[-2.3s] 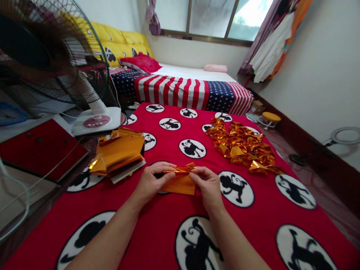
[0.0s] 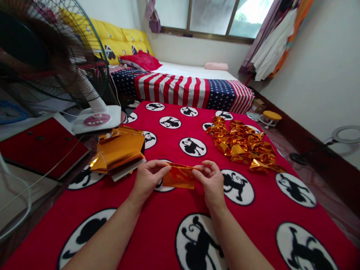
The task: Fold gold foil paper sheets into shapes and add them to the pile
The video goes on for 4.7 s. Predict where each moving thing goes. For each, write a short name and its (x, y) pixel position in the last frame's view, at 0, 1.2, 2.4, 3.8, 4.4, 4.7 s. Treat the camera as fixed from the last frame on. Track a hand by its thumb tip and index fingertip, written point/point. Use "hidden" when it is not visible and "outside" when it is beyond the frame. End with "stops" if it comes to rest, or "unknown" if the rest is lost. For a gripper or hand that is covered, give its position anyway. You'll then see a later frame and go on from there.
gold foil paper sheet: (179, 176) (179, 178) (179, 180) (181, 184) stops
left hand: (171, 167)/(169, 168) (169, 167)/(168, 170) (170, 167)/(164, 168) (176, 170)/(176, 173) (180, 173)/(180, 178) (181, 174)/(181, 178)
right hand: (194, 170)/(203, 165) (194, 169)/(204, 164) (194, 170)/(206, 165) (193, 172)/(203, 168) (186, 176)/(186, 176) (186, 175)/(187, 181)

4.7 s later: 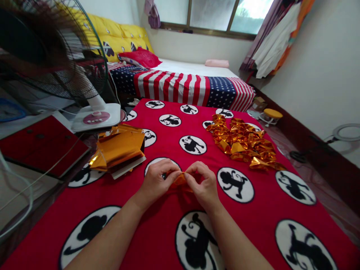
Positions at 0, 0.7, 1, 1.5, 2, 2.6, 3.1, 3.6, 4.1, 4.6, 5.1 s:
left hand: (181, 172)/(181, 175) (173, 167)/(173, 171) (184, 177)/(177, 166) (182, 175)/(177, 161) (181, 176)/(182, 174) (180, 171)/(180, 173) (175, 167)/(175, 168) (176, 168)/(176, 169) (183, 174)/(176, 157) stops
right hand: (186, 173)/(187, 179) (188, 172)/(189, 178) (186, 173)/(188, 177) (186, 173)/(187, 178) (186, 174)/(188, 178) (185, 173)/(192, 163) (188, 171)/(191, 165) (188, 172)/(191, 175) (186, 173)/(189, 175) stops

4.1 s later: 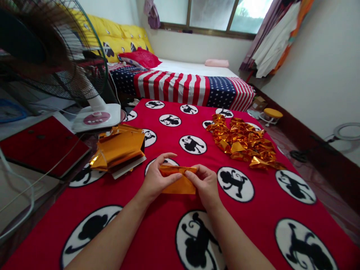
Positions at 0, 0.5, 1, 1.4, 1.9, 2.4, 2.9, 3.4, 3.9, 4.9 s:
left hand: (183, 174)/(176, 157) (181, 175)/(175, 158) (181, 172)/(175, 158) (173, 163)/(178, 160) (174, 164)/(175, 166) (178, 166)/(177, 167) (181, 172)/(179, 173) (180, 173)/(180, 174) (179, 175)/(179, 176) (177, 169)/(176, 159)

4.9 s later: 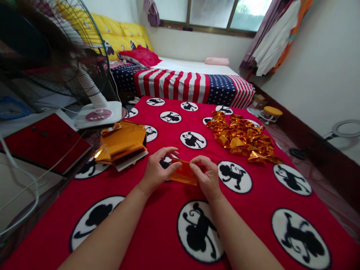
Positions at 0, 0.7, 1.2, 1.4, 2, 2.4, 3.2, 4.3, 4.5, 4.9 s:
gold foil paper sheet: (184, 173) (176, 173) (176, 173) (177, 172) (180, 180) (172, 165) (183, 177) (184, 176) (182, 177) (175, 162)
left hand: (178, 161)/(177, 152) (173, 158)/(173, 161) (173, 157)/(174, 159) (173, 157)/(174, 160) (180, 161)/(180, 164) (166, 152)/(166, 155) (181, 167)/(184, 167) (181, 160)/(181, 164) (178, 159)/(179, 163) (168, 151)/(167, 153)
right hand: (192, 164)/(192, 167) (192, 165)/(191, 169) (193, 163)/(191, 167) (194, 162)/(191, 167) (184, 165)/(184, 168) (202, 160)/(200, 165) (186, 167)/(186, 170) (188, 164)/(189, 164) (187, 163)/(189, 168) (193, 161)/(196, 150)

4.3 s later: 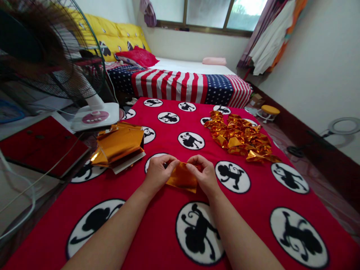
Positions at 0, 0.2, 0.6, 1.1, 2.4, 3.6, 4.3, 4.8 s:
gold foil paper sheet: (182, 177) (181, 178) (174, 164) (184, 152) (187, 166) (181, 169) (187, 160) (182, 164)
left hand: (179, 161)/(180, 165) (176, 161)/(177, 164) (166, 152)/(165, 155) (164, 148)/(167, 154) (177, 162)/(171, 143) (179, 163)/(176, 153) (176, 161)/(173, 145) (166, 152)/(177, 156)
right hand: (186, 165)/(188, 166) (185, 165)/(187, 170) (192, 162)/(194, 151) (191, 159)/(191, 158) (190, 160)/(193, 156) (191, 159)/(195, 156) (199, 157)/(196, 154) (201, 163)/(193, 158)

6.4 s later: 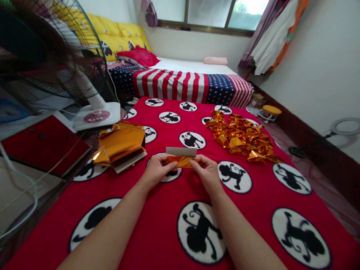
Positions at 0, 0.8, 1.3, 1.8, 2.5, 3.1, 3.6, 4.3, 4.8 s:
left hand: (181, 164)/(179, 160) (182, 162)/(183, 162) (182, 162)/(182, 161) (180, 162)/(179, 159) (181, 161)/(179, 158) (178, 158)/(175, 159) (179, 160)/(174, 152) (179, 161)/(172, 149) (179, 161)/(172, 149)
right hand: (190, 161)/(190, 163) (191, 160)/(195, 164) (189, 163)/(189, 161) (190, 164)/(194, 170) (192, 159)/(194, 155) (193, 158)/(194, 158) (192, 159)/(194, 156) (194, 158)/(196, 154) (194, 158)/(196, 154)

